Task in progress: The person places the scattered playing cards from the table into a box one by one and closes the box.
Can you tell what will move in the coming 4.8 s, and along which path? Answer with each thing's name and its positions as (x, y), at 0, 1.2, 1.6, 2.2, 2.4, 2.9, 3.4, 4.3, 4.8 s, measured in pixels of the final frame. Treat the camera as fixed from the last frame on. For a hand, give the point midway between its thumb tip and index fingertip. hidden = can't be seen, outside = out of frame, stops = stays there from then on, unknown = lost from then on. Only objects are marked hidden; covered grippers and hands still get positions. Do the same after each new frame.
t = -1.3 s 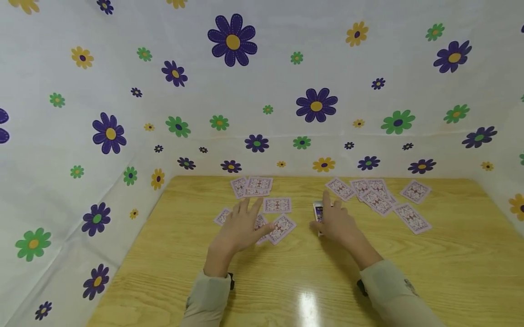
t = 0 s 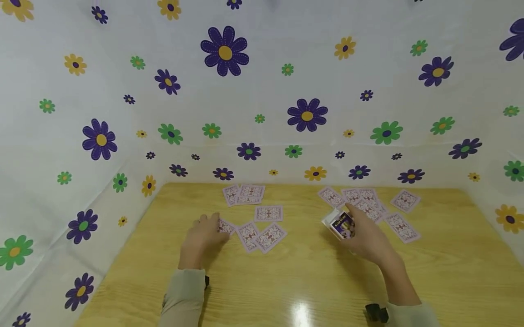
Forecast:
purple and white card box: (344, 224) (346, 226) (344, 226) (340, 227) (338, 229) (337, 229) (336, 227) (332, 230) (329, 233)
pink patterned playing card: (224, 228) (219, 232) (218, 237) (219, 232) (221, 225) (233, 211) (256, 205) (293, 214) (295, 219)
left hand: (217, 221) (205, 224) (202, 229) (203, 228) (204, 225) (217, 212) (235, 204) (270, 209) (271, 213)
right hand: (329, 217) (330, 217) (329, 218) (326, 220) (325, 223) (324, 224) (323, 223) (318, 225) (313, 227)

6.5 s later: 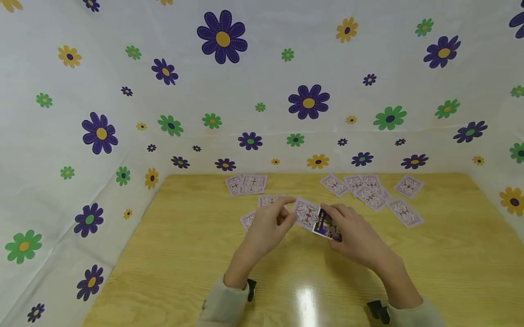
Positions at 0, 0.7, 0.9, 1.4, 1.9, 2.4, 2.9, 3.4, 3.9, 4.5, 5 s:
purple and white card box: (330, 224) (331, 222) (333, 220) (330, 221) (331, 219) (332, 219) (339, 210) (342, 215) (346, 211) (346, 216) (351, 215)
pink patterned playing card: (251, 223) (251, 223) (251, 223) (251, 223) (251, 223) (251, 223) (251, 223) (251, 223) (256, 227) (258, 228) (260, 228)
pink patterned playing card: (274, 226) (274, 226) (274, 226) (274, 226) (274, 226) (274, 226) (274, 226) (274, 226) (274, 226) (278, 220) (275, 213)
left hand: (286, 206) (290, 205) (292, 204) (301, 211) (306, 217) (304, 211) (270, 189) (246, 206) (241, 221) (242, 227) (240, 229)
right hand: (313, 219) (316, 216) (318, 215) (316, 215) (317, 214) (320, 214) (323, 202) (324, 210) (324, 207) (323, 213) (330, 211)

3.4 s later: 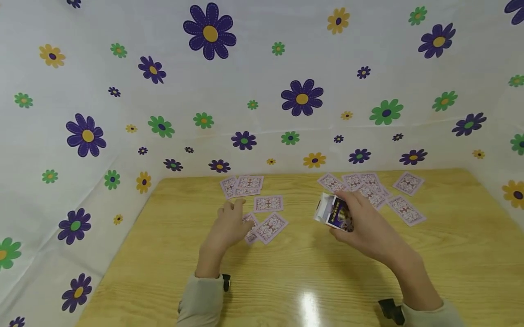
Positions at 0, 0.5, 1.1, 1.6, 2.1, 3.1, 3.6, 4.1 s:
purple and white card box: (340, 213) (343, 209) (344, 215) (349, 213) (353, 214) (349, 221) (348, 223) (344, 224)
pink patterned playing card: (250, 228) (251, 229) (253, 230) (255, 230) (253, 230) (258, 253) (258, 245) (266, 208)
pink patterned playing card: (270, 228) (270, 228) (273, 221) (270, 214) stops
left hand: (241, 207) (236, 223) (237, 230) (235, 232) (237, 230) (240, 244) (241, 234) (245, 200)
right hand: (321, 209) (321, 206) (320, 212) (327, 210) (330, 209) (326, 215) (324, 217) (322, 220)

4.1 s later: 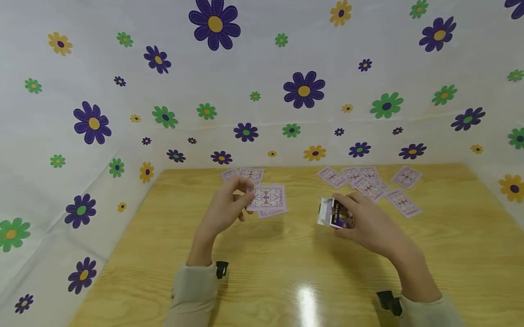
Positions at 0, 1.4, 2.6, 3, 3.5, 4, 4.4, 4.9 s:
purple and white card box: (343, 214) (339, 200) (337, 202) (336, 202) (337, 201) (337, 201) (337, 199) (342, 197)
pink patterned playing card: (267, 197) (304, 191) (311, 197) (316, 199) (320, 198) (321, 198) hidden hidden
left hand: (247, 189) (281, 189) (289, 188) (295, 189) (300, 193) (309, 197) (313, 198) (315, 198)
right hand: (321, 211) (318, 198) (318, 202) (317, 202) (318, 200) (318, 200) (318, 198) (323, 196)

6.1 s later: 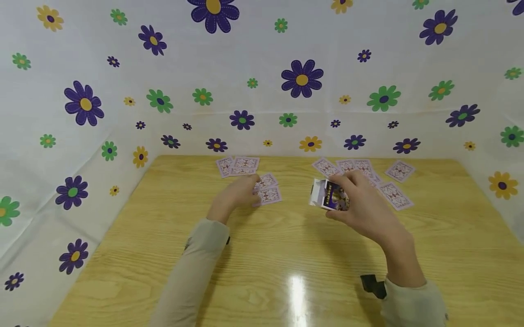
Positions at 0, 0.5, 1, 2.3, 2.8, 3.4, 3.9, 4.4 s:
pink patterned playing card: (267, 195) (268, 194) (266, 194) (280, 198) (288, 180) (297, 185) (301, 189) (307, 191)
left hand: (252, 188) (250, 192) (249, 195) (268, 188) (269, 174) (277, 174) (281, 177) (286, 180)

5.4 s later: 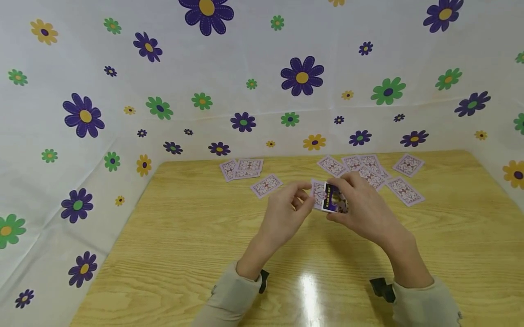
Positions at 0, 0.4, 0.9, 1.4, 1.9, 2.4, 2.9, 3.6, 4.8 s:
pink patterned playing card: (266, 185) (266, 185) (266, 185) (266, 185) (266, 185) (267, 185) (268, 184) (269, 189) (273, 206)
left hand: (302, 192) (307, 195) (311, 201) (311, 201) (308, 198) (274, 181) (254, 183) (256, 191) (259, 200)

